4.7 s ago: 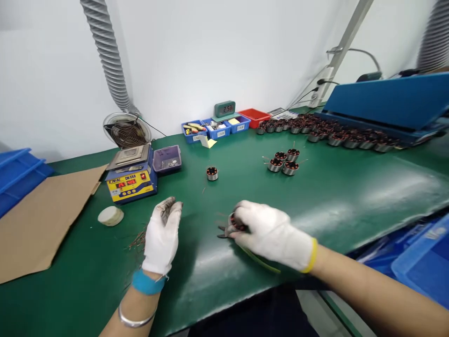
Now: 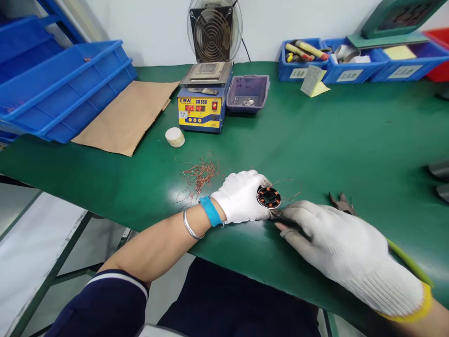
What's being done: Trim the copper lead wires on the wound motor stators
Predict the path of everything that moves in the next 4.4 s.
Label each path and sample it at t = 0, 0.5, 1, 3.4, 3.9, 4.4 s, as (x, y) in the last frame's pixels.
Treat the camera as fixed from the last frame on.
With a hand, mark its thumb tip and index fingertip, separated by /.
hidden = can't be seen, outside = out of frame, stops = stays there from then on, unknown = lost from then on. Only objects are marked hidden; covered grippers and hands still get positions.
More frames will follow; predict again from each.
left hand: (275, 211)/(269, 190) (276, 212)/(269, 194) (291, 212)/(266, 200) unknown
right hand: (281, 219)/(281, 218) (283, 217)/(287, 213) (287, 202)/(283, 202) (294, 220)/(310, 211) (292, 226)/(311, 223) (285, 206)/(296, 209)

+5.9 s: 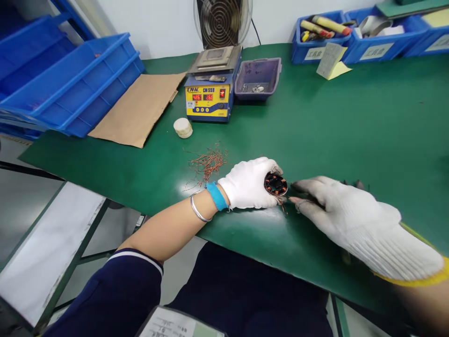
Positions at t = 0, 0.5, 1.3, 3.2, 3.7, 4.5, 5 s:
copper-wound motor stator: (275, 185) (275, 193) (270, 197) (301, 208) (279, 195) (278, 193) (276, 185)
left hand: (282, 197)/(280, 176) (283, 187)/(284, 185) (269, 210)/(282, 191) (297, 220)/(292, 196) (285, 207)/(280, 193) (292, 206)/(273, 182) (293, 198)/(270, 177)
right hand: (294, 194)/(293, 189) (290, 195)/(289, 195) (288, 200)/(282, 200) unknown

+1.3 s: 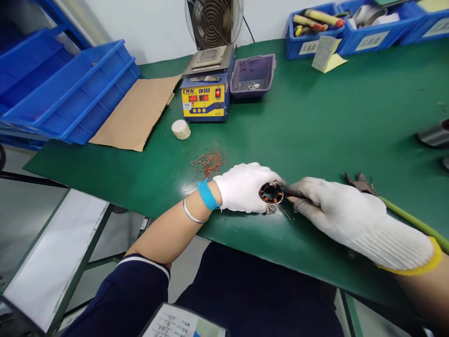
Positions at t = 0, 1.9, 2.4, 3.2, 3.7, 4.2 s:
copper-wound motor stator: (271, 194) (302, 203) (280, 191) (278, 190) (276, 181) (280, 194)
left hand: (270, 207)/(282, 187) (298, 215)/(292, 191) (286, 203)/(280, 189) (293, 201)/(273, 178) (293, 193)/(270, 174) (290, 206)/(279, 182)

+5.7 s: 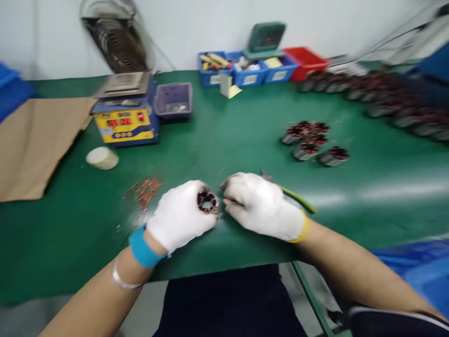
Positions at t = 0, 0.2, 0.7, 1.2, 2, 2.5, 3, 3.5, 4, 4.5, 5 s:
copper-wound motor stator: (207, 201) (212, 203) (208, 207) (215, 204) (214, 204) (221, 204) (217, 202) (211, 205) (214, 206) (226, 196) (225, 211)
left hand: (215, 206)/(210, 196) (213, 208)/(213, 202) (214, 212)/(215, 204) (221, 215)/(221, 198) (220, 214)/(220, 200) (222, 206)/(220, 199) (224, 197)/(221, 200) (218, 220)/(210, 199) (220, 218)/(212, 198) (231, 203)/(231, 197) (231, 212)/(203, 215)
right hand: (228, 197)/(227, 197) (225, 195)/(225, 193) (221, 198)/(220, 193) (241, 215)/(234, 219) (223, 193)/(229, 204) (221, 194)/(232, 206) (226, 213)/(238, 221) (232, 199)/(215, 195) (227, 204)/(224, 199) (230, 189)/(241, 203) (232, 199)/(243, 208)

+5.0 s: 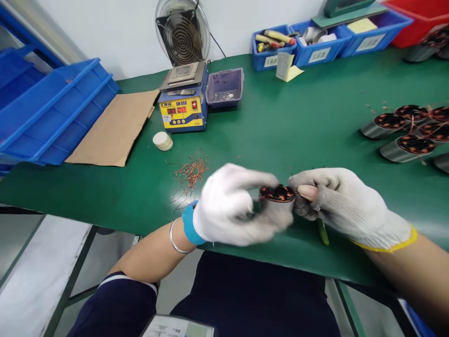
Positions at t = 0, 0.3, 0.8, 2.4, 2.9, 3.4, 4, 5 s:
copper-wound motor stator: (276, 202) (280, 191) (266, 190) (252, 195) (255, 196) (256, 195) (247, 192) (252, 190)
left hand: (287, 203)/(251, 202) (281, 186)/(280, 185) (274, 199)/(269, 177) (262, 205)/(251, 192) (266, 204)/(252, 193) (270, 201)/(249, 191) (260, 200)/(246, 179) (267, 194)/(253, 179)
right hand: (290, 190)/(296, 204) (286, 182)/(291, 197) (267, 185)/(285, 199) unknown

